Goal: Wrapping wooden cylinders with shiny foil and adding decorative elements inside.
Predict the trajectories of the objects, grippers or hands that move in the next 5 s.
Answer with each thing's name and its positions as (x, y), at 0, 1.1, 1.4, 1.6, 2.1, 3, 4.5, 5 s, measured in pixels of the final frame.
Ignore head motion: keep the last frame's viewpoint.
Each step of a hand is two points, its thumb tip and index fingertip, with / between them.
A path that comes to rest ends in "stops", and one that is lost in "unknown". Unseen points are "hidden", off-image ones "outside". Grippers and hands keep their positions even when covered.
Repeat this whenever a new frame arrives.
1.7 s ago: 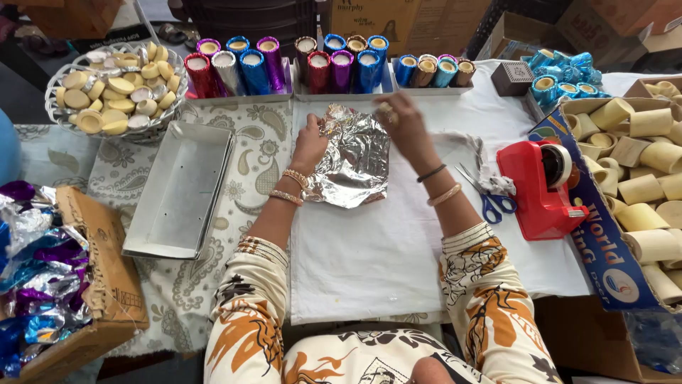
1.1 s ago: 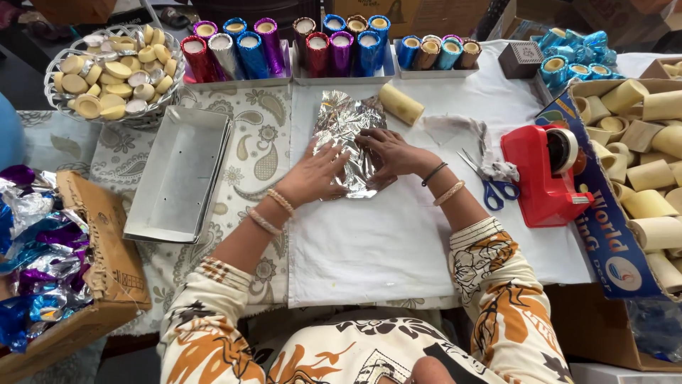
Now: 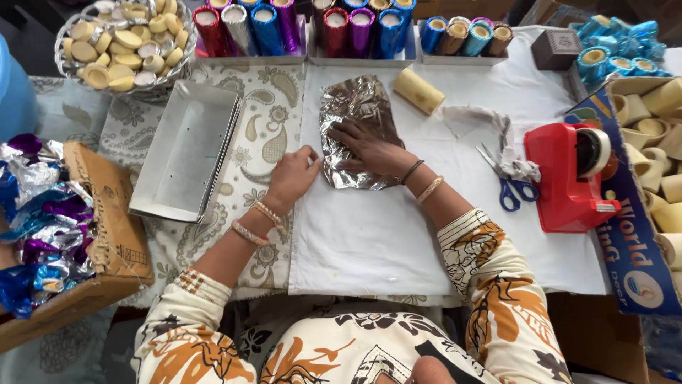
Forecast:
left hand: (321, 161)/(315, 159) (326, 160)/(315, 141) (321, 164)/(315, 143) (320, 164)/(317, 145) (328, 145)/(320, 123) (325, 139)/(322, 118) (320, 156)/(328, 127) (315, 140)/(329, 133)
right hand: (339, 169)/(328, 131) (340, 177)/(327, 131) (342, 176)/(323, 146) (340, 178)/(323, 144) (345, 177)/(336, 146) (349, 179)/(330, 179) (353, 182)/(334, 170) (354, 183)/(334, 170)

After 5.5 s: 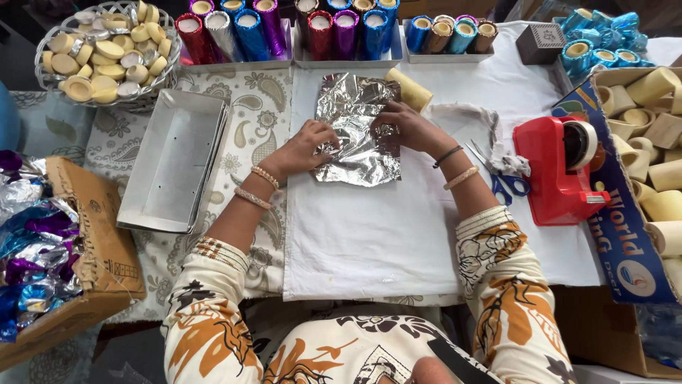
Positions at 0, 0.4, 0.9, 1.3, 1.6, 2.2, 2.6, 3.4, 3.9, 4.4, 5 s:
silver and copper foil sheet: (358, 129) (361, 130) (361, 116) (358, 114) stops
pale wooden cylinder: (410, 91) (410, 91) (410, 91) (410, 91) (410, 91) (410, 91) (410, 91) (410, 91) (410, 70) (357, 118) (369, 120)
left hand: (330, 160)/(336, 147) (325, 189)/(337, 165) (330, 147)/(328, 141) (331, 144)/(324, 122) (333, 144)/(325, 122) (329, 133)/(340, 123) (356, 190)/(364, 150) (363, 165)/(366, 142) (362, 165)/(367, 143) (361, 164)/(369, 142) (356, 154)/(355, 142)
right hand: (380, 141)/(371, 128) (404, 192)/(385, 168) (401, 134)/(412, 135) (400, 135)/(403, 123) (396, 136)/(389, 128) (385, 149)/(367, 138) (389, 147)/(376, 134) (398, 133)/(393, 118) (405, 84)/(423, 52) (365, 133)/(352, 98) (373, 129)/(359, 109)

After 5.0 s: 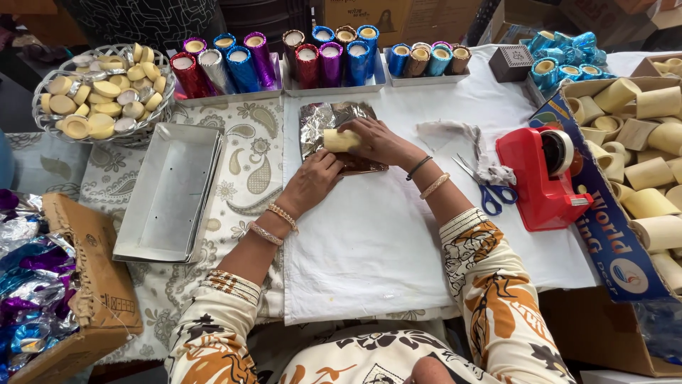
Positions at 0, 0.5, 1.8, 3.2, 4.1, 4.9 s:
left hand: (341, 175)/(339, 163) (341, 171)/(342, 163) (334, 162)/(331, 157) (316, 144)/(318, 132) (337, 139)/(340, 131) (336, 139)/(343, 135)
right hand: (355, 150)/(340, 132) (350, 156)/(343, 133) (356, 154)/(351, 145) (357, 144)/(352, 137) (357, 142)/(352, 137) (363, 136)/(357, 127)

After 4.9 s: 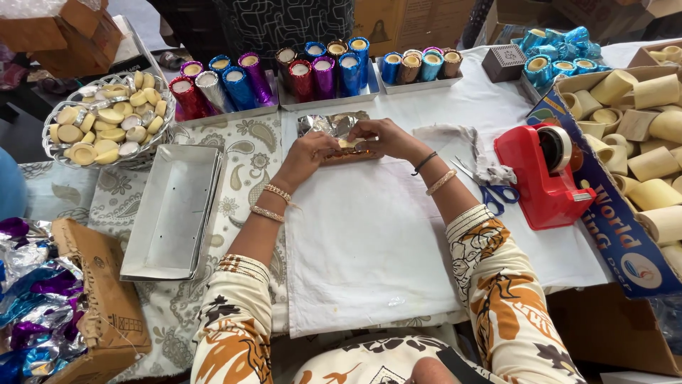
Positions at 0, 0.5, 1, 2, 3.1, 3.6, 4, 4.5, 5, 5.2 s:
piece of clear tape: hidden hidden hidden hidden hidden (575, 177) (583, 186) (578, 202) (482, 189) (391, 159)
left hand: (332, 151)/(338, 147) (318, 151)/(337, 145) (311, 135)/(322, 137) (327, 152)/(351, 144) stops
right hand: (358, 147)/(351, 139) (363, 145)/(353, 141) (363, 146)/(350, 142) (362, 145)/(349, 137) (574, 174)/(585, 178) (579, 183)/(586, 183) (587, 187)/(611, 175) (577, 203)/(586, 203) (483, 201)/(487, 197) (390, 170)/(395, 166)

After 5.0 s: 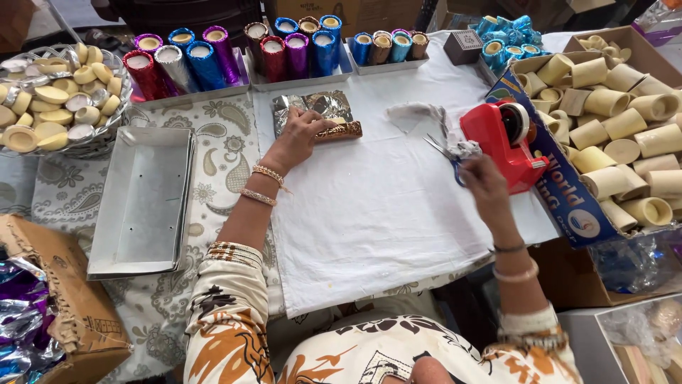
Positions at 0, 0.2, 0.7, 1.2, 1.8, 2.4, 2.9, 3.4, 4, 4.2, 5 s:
pale wooden cylinder: (327, 123) (327, 124) (326, 125) (329, 125) (328, 123) (329, 124) (327, 124) (317, 127) (312, 127) stops
piece of clear tape: (460, 162) (381, 136) (340, 117) (342, 119) (340, 119) (339, 116) (337, 106) hidden hidden hidden hidden
left hand: (313, 135)/(335, 125) (314, 136)/(336, 127) (317, 138)/(337, 126) (314, 138)/(336, 126) (312, 137)/(335, 125) (313, 137)/(336, 127) (312, 135)/(325, 118) (311, 133)/(314, 119) (296, 136)/(298, 120) (297, 134)/(294, 125) (298, 133)/(296, 130)
right hand: (462, 173)/(466, 170) (380, 147)/(385, 143) (342, 123)/(345, 120) (342, 125)/(351, 109) (342, 122)/(343, 114) (340, 116)/(345, 112) (342, 101)/(345, 102) (325, 134)/(321, 127) (325, 137)/(315, 127) stops

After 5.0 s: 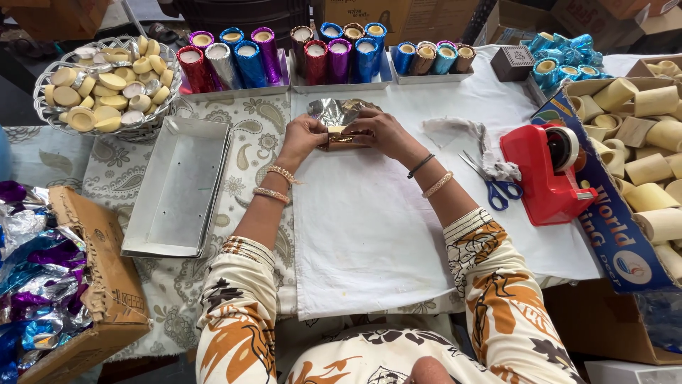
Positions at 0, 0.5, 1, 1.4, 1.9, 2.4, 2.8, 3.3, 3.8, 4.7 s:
pale wooden cylinder: (341, 130) (339, 130) (348, 130) (349, 131) (349, 128) (353, 129) (353, 129) (351, 129) (359, 137) (343, 126)
piece of clear tape: hidden hidden hidden hidden hidden hidden (589, 171) (584, 202) (513, 192) (347, 118)
left hand: (328, 135)/(326, 131) (326, 134)/(327, 137) (329, 134)/(328, 139) (329, 134)/(328, 138) (329, 135)/(329, 139) (331, 133)/(330, 138) (331, 132)/(330, 137) (331, 133)/(329, 140) (342, 147)/(340, 144) (340, 137)/(334, 126)
right hand: (351, 141)/(345, 131) (348, 133)/(341, 125) (466, 106)/(461, 101) (528, 168)/(530, 165) (586, 156)/(591, 159) (575, 182)/(585, 183) (596, 181)/(598, 183) (581, 199)/(594, 202) (518, 194)/(526, 184) (354, 115)/(352, 101)

